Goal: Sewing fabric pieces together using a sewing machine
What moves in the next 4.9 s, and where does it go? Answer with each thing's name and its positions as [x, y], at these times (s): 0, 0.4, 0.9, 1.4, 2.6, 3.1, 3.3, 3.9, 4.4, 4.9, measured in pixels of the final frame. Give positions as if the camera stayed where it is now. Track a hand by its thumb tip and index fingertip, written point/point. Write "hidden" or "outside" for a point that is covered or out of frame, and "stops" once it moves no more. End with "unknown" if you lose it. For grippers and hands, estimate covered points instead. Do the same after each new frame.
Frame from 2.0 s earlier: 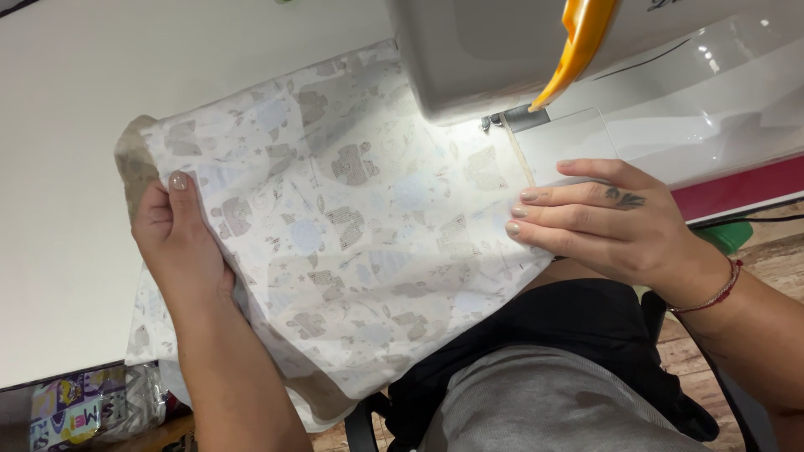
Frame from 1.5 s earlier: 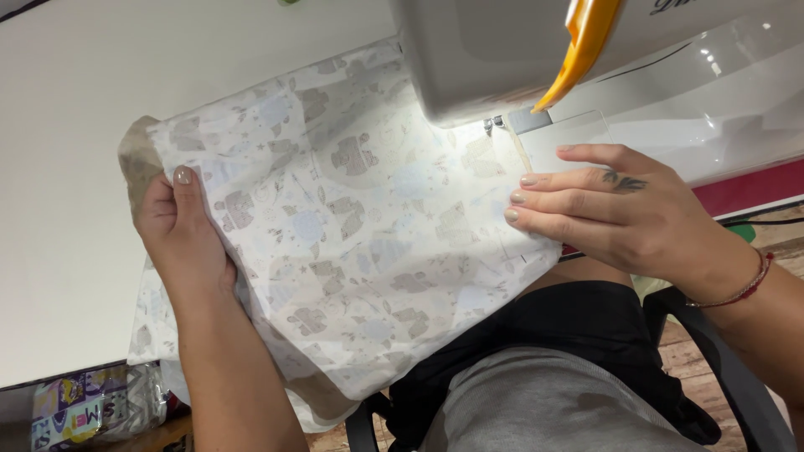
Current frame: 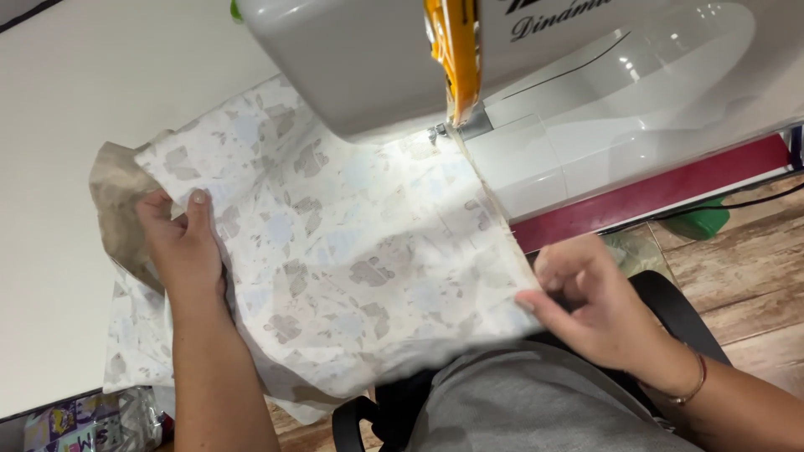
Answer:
white printed fabric with beige lining: [320, 239] [321, 240] [308, 243] [306, 239] [323, 287] [301, 353] [307, 351] [252, 300] [243, 308] [307, 313]
dark-headed sewing pin: hidden hidden hidden hidden hidden hidden hidden [360, 210] [363, 212] [603, 177]
left hand: [196, 193]/[172, 199] [441, 275]/[419, 222] [486, 267]/[466, 191] [483, 271]/[481, 222] [511, 405]/[494, 384] outside/[442, 440] outside [187, 331]/[202, 308] [205, 353]/[206, 391] outside/[478, 449]
right hand: [526, 298]/[550, 277] [511, 299]/[514, 282] [519, 280]/[500, 272] [537, 286]/[532, 242] [557, 321]/[531, 252] [537, 349]/[519, 254] [500, 297]/[506, 268] [413, 210]/[409, 206] [385, 199]/[393, 200] [609, 173]/[624, 175]

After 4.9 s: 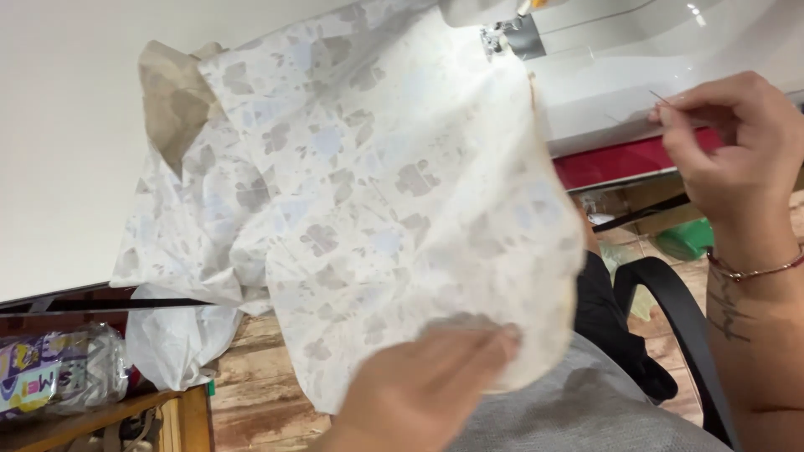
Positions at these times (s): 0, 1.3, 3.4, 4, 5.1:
white printed fabric with beige lining: [358, 195] [375, 169] [340, 169] [337, 182] [325, 180]
green-headed sewing pin: [551, 262] [551, 262] [551, 262] [474, 233] hidden
left hand: [499, 397]/[509, 341] [555, 180]/[532, 94] [444, 228]/[446, 242] [438, 237]/[452, 255] [413, 229]/[428, 241]
right hand: [661, 103]/[676, 103] [595, 250]/[570, 246] unknown

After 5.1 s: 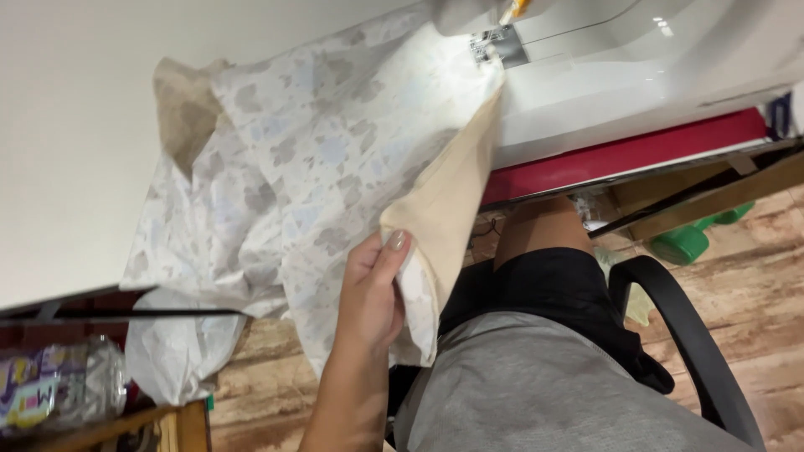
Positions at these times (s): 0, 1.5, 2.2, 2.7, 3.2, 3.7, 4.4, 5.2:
white printed fabric with beige lining: [320, 182] [375, 209] [377, 200] [376, 193] [370, 182] [373, 189] stops
left hand: [403, 227]/[418, 239] [485, 374]/[521, 335] [498, 378]/[525, 344] [542, 382]/[560, 338] [545, 372]/[563, 336] [549, 387]/[564, 344] [528, 376]/[559, 333] [531, 370]/[556, 335]

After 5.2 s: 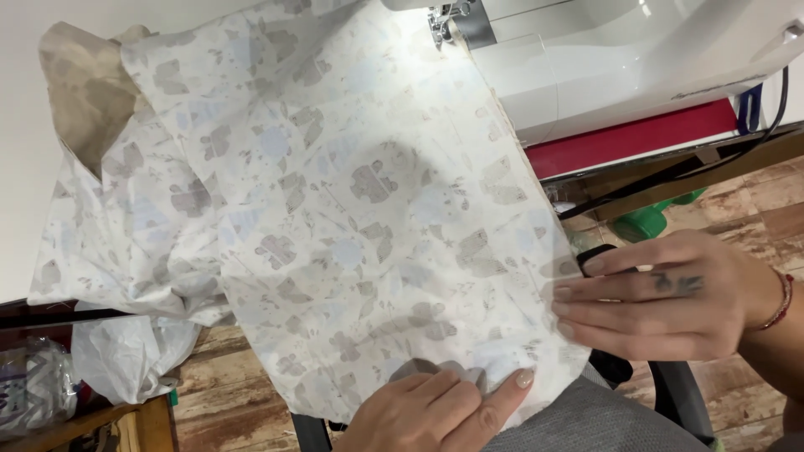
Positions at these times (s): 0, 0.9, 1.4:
white printed fabric with beige lining: [320, 201] [323, 182] [320, 140]
left hand: [500, 398]/[528, 365] [483, 410]/[479, 394] [507, 159]/[490, 85]
right hand: [572, 333]/[559, 332] [537, 322]/[527, 322] [534, 308]/[522, 311]

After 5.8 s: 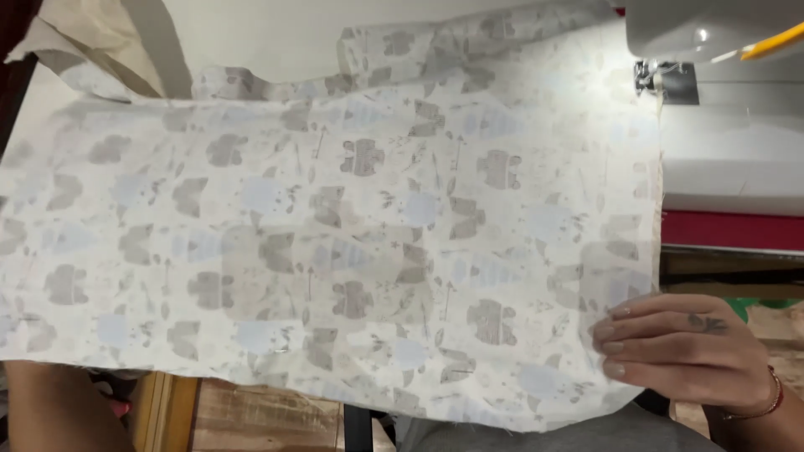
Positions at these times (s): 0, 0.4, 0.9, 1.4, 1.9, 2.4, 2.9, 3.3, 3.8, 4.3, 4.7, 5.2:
white printed fabric with beige lining: [345, 220] [352, 235] [316, 247] [264, 210] [250, 203] [255, 190] [263, 197] [257, 194] [256, 192] [259, 191] [248, 192] [255, 195]
right hand: [606, 379]/[601, 369] [572, 401]/[569, 402] [573, 390]/[567, 391] [548, 153]/[566, 141] [533, 148]/[550, 114] [546, 161]/[571, 91] [565, 177]/[607, 94] [553, 168]/[582, 97] [551, 166]/[580, 99] [551, 164]/[581, 99] [553, 171]/[585, 104] [554, 176]/[576, 110]

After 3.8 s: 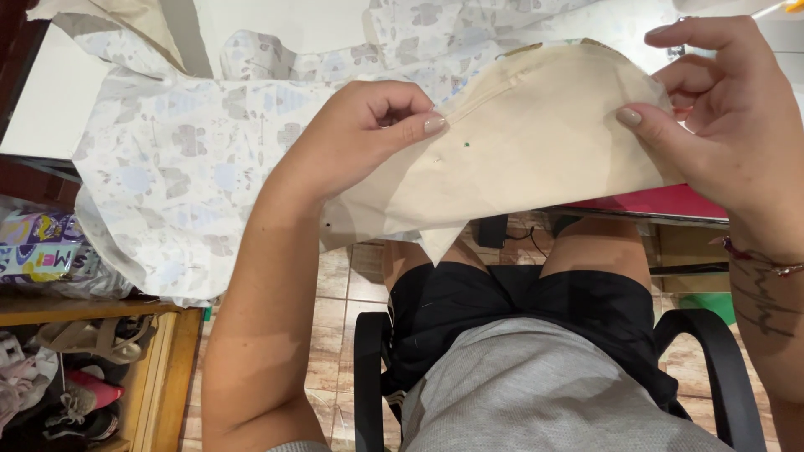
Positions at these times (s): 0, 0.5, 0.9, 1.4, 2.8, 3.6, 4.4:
white printed fabric with beige lining: [345, 138] [348, 137] [340, 138] [350, 139] [328, 153] [382, 130] [382, 133]
left hand: [443, 121]/[436, 140] [436, 113]/[430, 137] [519, 125]/[515, 90] [515, 91]/[505, 105] [510, 109]/[500, 117] [486, 118]/[482, 123] [478, 216]/[460, 236]
right hand: [624, 110]/[662, 40] [624, 108]/[662, 40] [626, 114]/[666, 45] [628, 119]/[657, 51] [563, 63]/[547, 61] [657, 164]/[652, 158] [575, 208]/[562, 139]

